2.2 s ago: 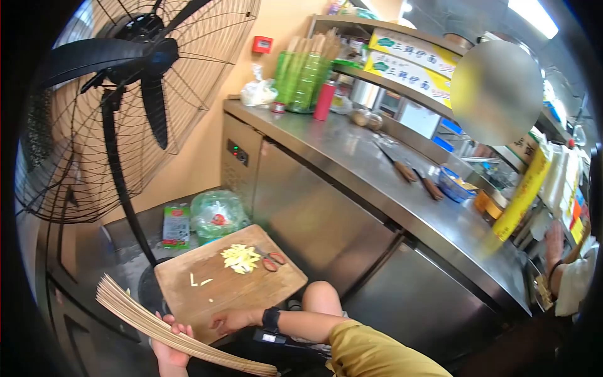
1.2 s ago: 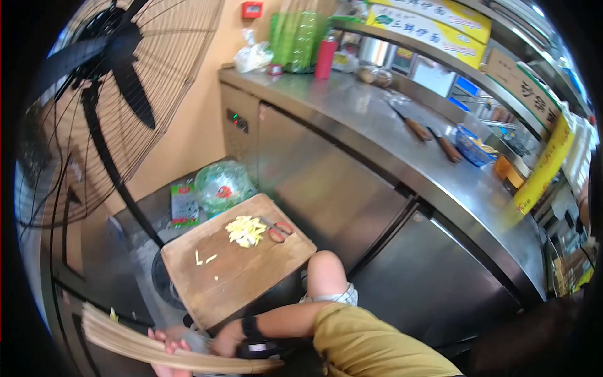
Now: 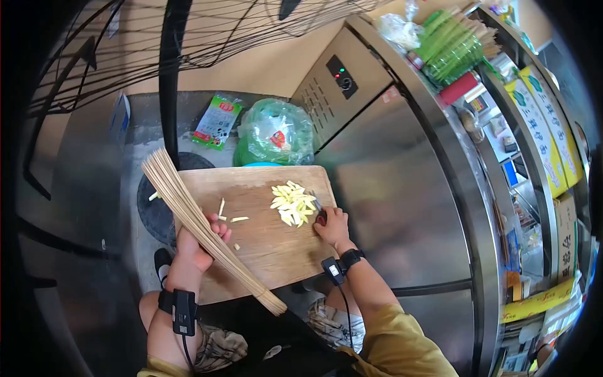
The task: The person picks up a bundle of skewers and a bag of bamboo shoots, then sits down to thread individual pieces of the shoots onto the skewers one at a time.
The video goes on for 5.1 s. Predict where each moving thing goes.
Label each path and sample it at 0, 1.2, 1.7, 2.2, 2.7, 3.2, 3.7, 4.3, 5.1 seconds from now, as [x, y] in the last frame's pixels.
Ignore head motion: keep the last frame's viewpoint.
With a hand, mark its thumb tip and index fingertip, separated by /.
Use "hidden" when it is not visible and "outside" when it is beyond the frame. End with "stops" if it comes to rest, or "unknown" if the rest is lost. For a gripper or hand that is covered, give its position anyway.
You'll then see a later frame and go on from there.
bundle of bamboo skewers: [206, 238] [209, 245] [200, 237] [193, 229] [189, 235] [186, 231] [183, 229] [179, 230] [170, 233]
red-handled scissors: [319, 211] [498, 192] hidden hidden hidden hidden hidden hidden hidden
pile of cut bamboo shoots: [293, 203] [293, 203] [293, 203] [282, 202] [276, 228] stops
left hand: [200, 208]/[212, 218] [207, 223]/[214, 226] [195, 211]/[207, 219] [190, 208]/[200, 212] [178, 212]/[189, 213] [179, 211]/[189, 212] [176, 210]/[186, 210] [171, 210]/[180, 211] [161, 210]/[172, 211]
right hand: [318, 225]/[325, 209] [510, 203]/[508, 202] [300, 188]/[306, 173] [278, 199]/[284, 192] [267, 232]/[271, 221] [287, 223]/[292, 215] [266, 206]/[271, 193] [239, 220]/[238, 216] [243, 255]/[242, 254]

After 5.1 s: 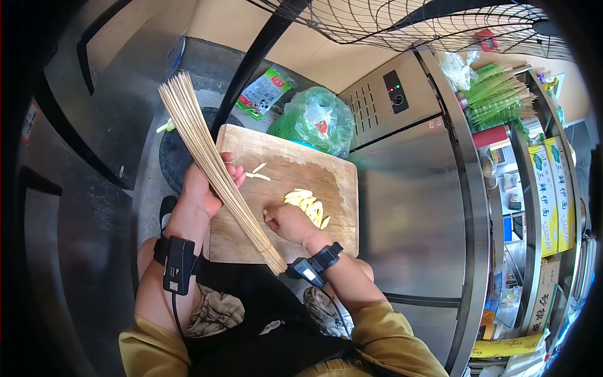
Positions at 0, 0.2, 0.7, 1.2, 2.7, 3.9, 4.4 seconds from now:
bundle of bamboo skewers: [218, 177] [220, 180] [324, 263] [346, 274] [354, 274] [354, 283] [353, 282]
bamboo shoot piece: hidden hidden hidden hidden [282, 211] [332, 220] [334, 219]
left hand: [216, 151]/[230, 156] [219, 152]/[232, 158] [319, 233]/[329, 233] [331, 262]/[335, 262] [282, 219]/[278, 219] [331, 224]/[330, 216] [333, 224]/[333, 214]
right hand: [273, 223]/[272, 222] [266, 203]/[261, 193] [325, 260]/[322, 231] [343, 248]/[335, 234] [356, 248]/[350, 238] [351, 261]/[351, 257] [350, 260]/[349, 256]

